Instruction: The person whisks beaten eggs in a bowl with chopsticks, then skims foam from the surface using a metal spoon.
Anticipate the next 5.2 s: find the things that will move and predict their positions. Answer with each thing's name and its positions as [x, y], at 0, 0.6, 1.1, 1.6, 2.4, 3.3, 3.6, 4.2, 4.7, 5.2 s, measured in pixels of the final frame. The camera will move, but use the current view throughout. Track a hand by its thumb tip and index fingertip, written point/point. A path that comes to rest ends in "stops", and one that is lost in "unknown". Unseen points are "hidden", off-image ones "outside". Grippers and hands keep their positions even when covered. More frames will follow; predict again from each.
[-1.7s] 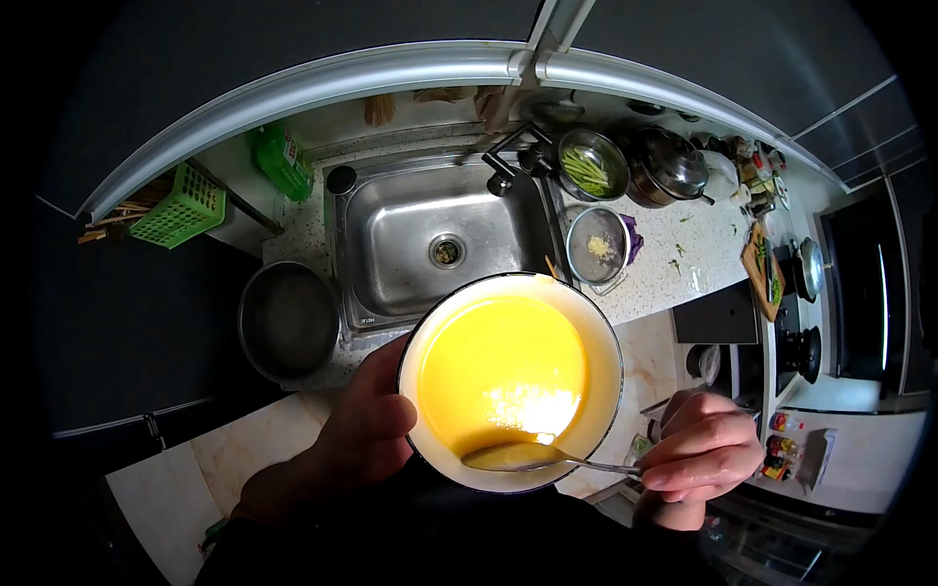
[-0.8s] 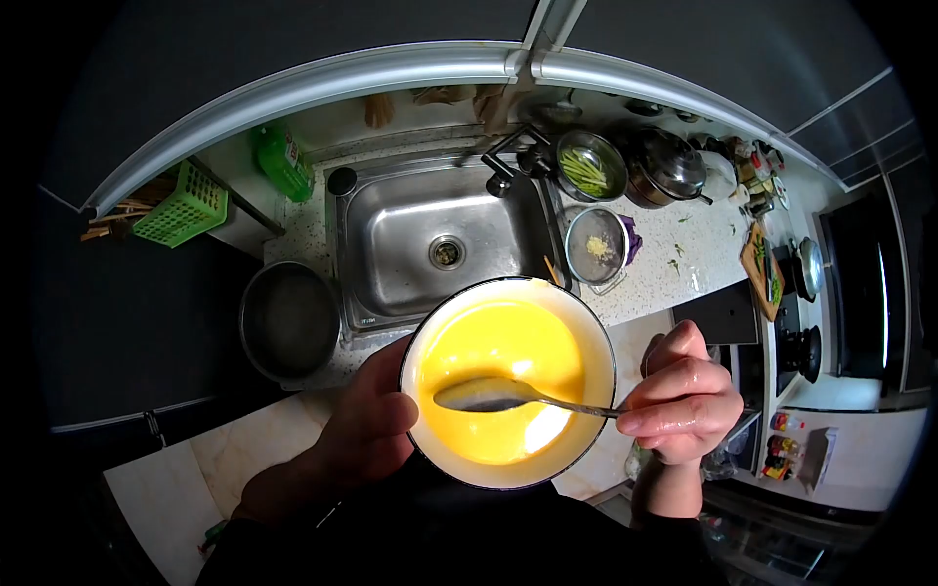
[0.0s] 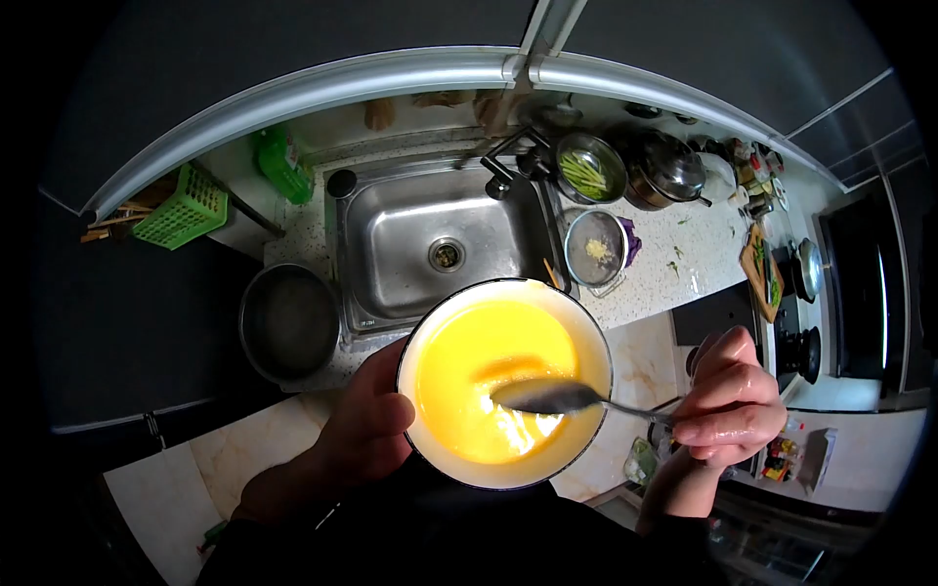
metal spoon: [613, 406] [606, 364] [608, 402] [620, 382] [604, 431] [611, 355] [586, 361] [545, 436] [612, 439] [609, 359]
right hand: [677, 473]/[675, 432] [667, 447]/[664, 395] [694, 449]/[679, 411] [691, 463]/[682, 403] [704, 483]/[676, 436] [680, 398]/[671, 373] [634, 409]/[645, 387] [615, 483]/[619, 444] [693, 478]/[686, 442] [646, 446]/[659, 407]

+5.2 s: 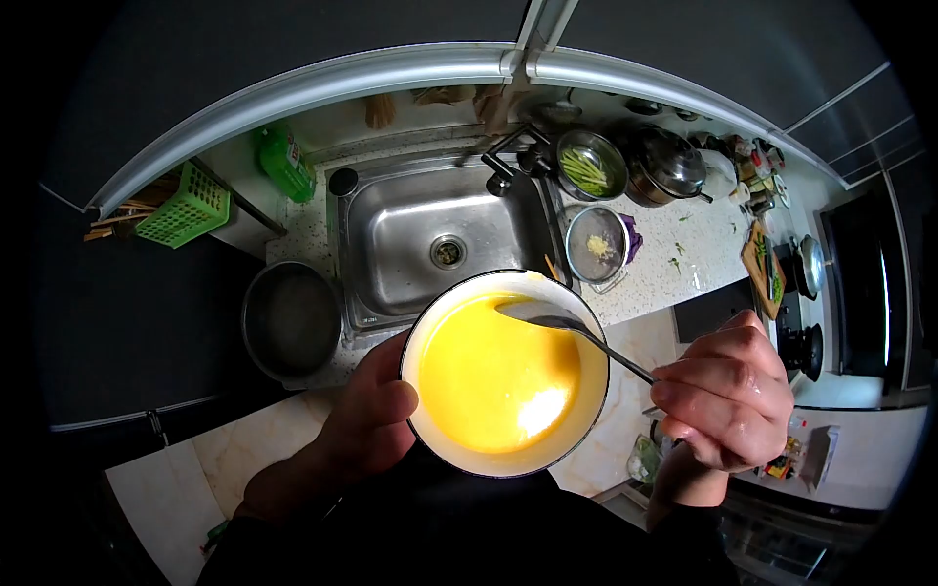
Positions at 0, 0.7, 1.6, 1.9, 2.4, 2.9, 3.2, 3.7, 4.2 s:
metal spoon: [605, 349] [586, 386] [606, 330] [607, 342] [606, 341] [603, 355] [604, 389] [607, 350] [557, 352]
left hand: [404, 389]/[458, 329] [396, 384]/[454, 322] [390, 377]/[448, 319] unknown
right hand: [644, 435]/[656, 396] [679, 441]/[669, 398] [701, 407]/[678, 365] [709, 414]/[681, 374] [662, 426]/[659, 380] [677, 430]/[667, 386] [702, 450]/[676, 410] [692, 452]/[674, 400] [618, 430]/[616, 391]

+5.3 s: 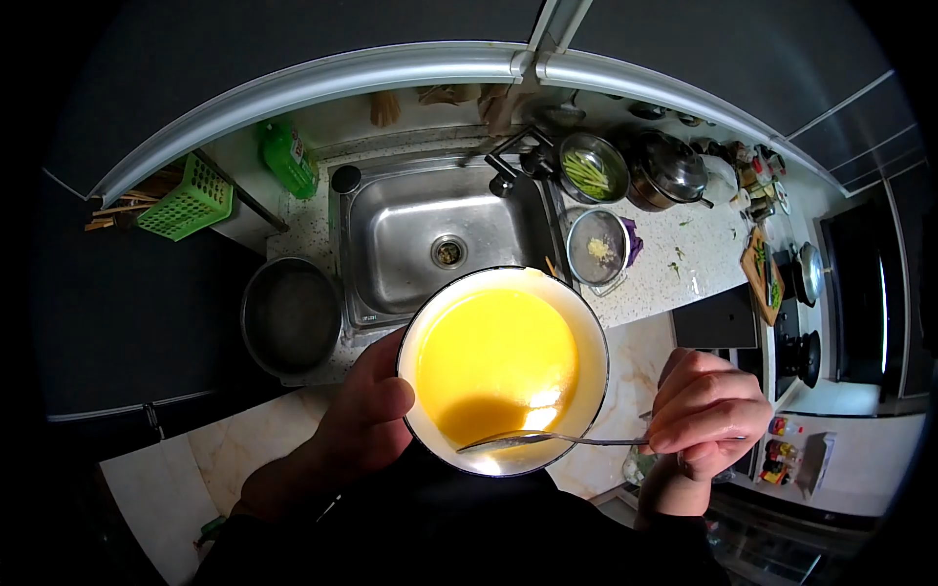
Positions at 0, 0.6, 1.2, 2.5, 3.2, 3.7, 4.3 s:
metal spoon: [579, 441] [626, 346] [618, 378] [584, 363] [555, 405] [574, 430] [583, 428]
right hand: [684, 465]/[655, 436] [719, 398]/[689, 369] [725, 404]/[684, 379] [680, 439]/[659, 398] [621, 448]/[626, 417] [647, 461]/[650, 433] [672, 454]/[664, 431]

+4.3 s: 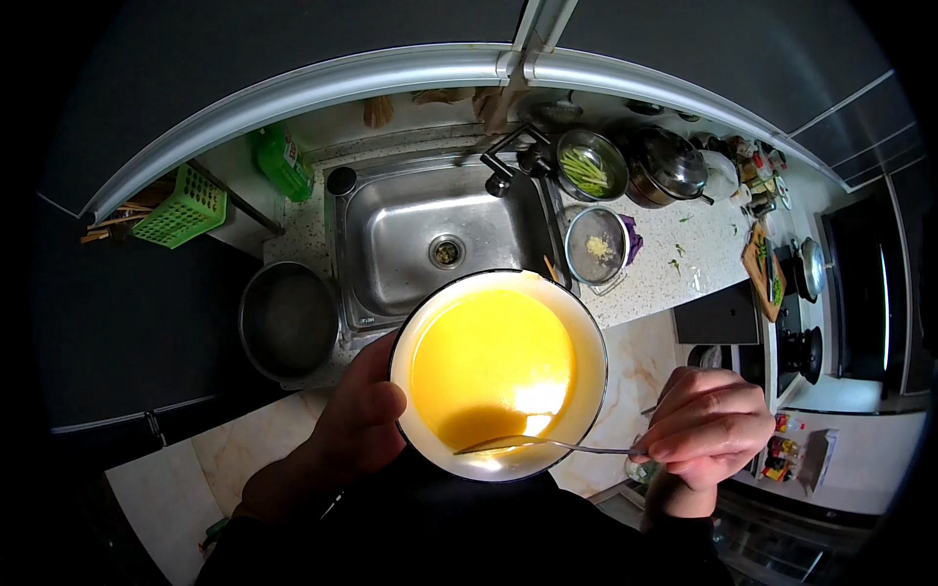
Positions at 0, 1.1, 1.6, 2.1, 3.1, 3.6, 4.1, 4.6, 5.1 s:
white enamel bowl of beaten eggs: [498, 375] [476, 387] [482, 384] [481, 377] [480, 361] [465, 359] [520, 331] [560, 298] [541, 299]
metal spoon: [572, 447] [699, 254] [596, 386] [597, 438] [585, 394] [506, 265] [644, 301] [635, 272] [640, 273]
left hand: [390, 389]/[450, 326] [362, 412]/[427, 334] [374, 405]/[428, 333] [376, 396]/[429, 328] [373, 372]/[429, 326] [343, 360]/[406, 321] [437, 327]/[468, 293] [511, 299]/[524, 284] [509, 296]/[516, 287]
right hand: [663, 475]/[655, 450] [747, 318]/[735, 300] [625, 477]/[657, 446] [680, 491]/[689, 469] [692, 376]/[667, 378] [524, 277]/[524, 276] [638, 313]/[642, 309] [629, 293]/[633, 286] [621, 295]/[615, 290]

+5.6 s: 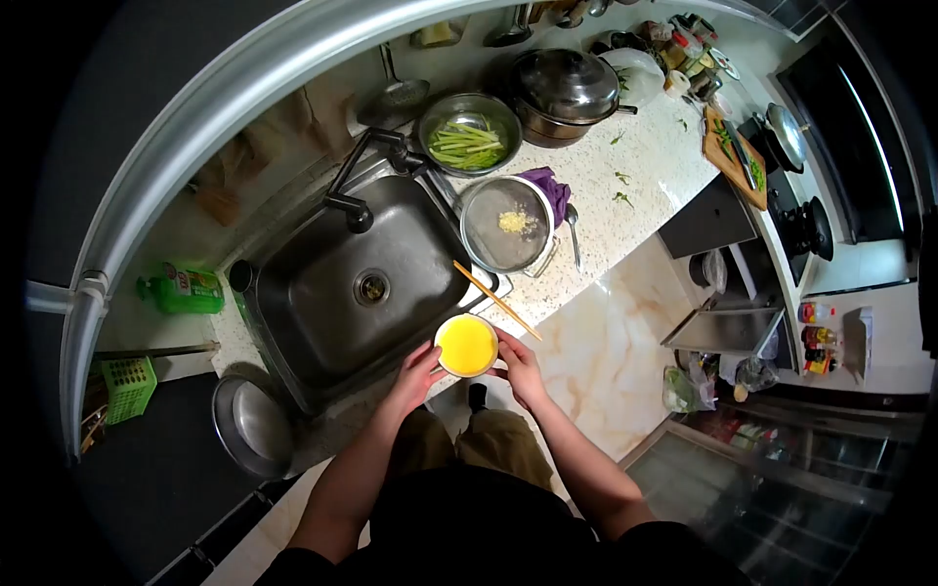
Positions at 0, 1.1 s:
left hand: [436, 348]/[442, 338] [401, 402]/[397, 393]
right hand: [501, 343]/[491, 330] [478, 382]/[464, 380]

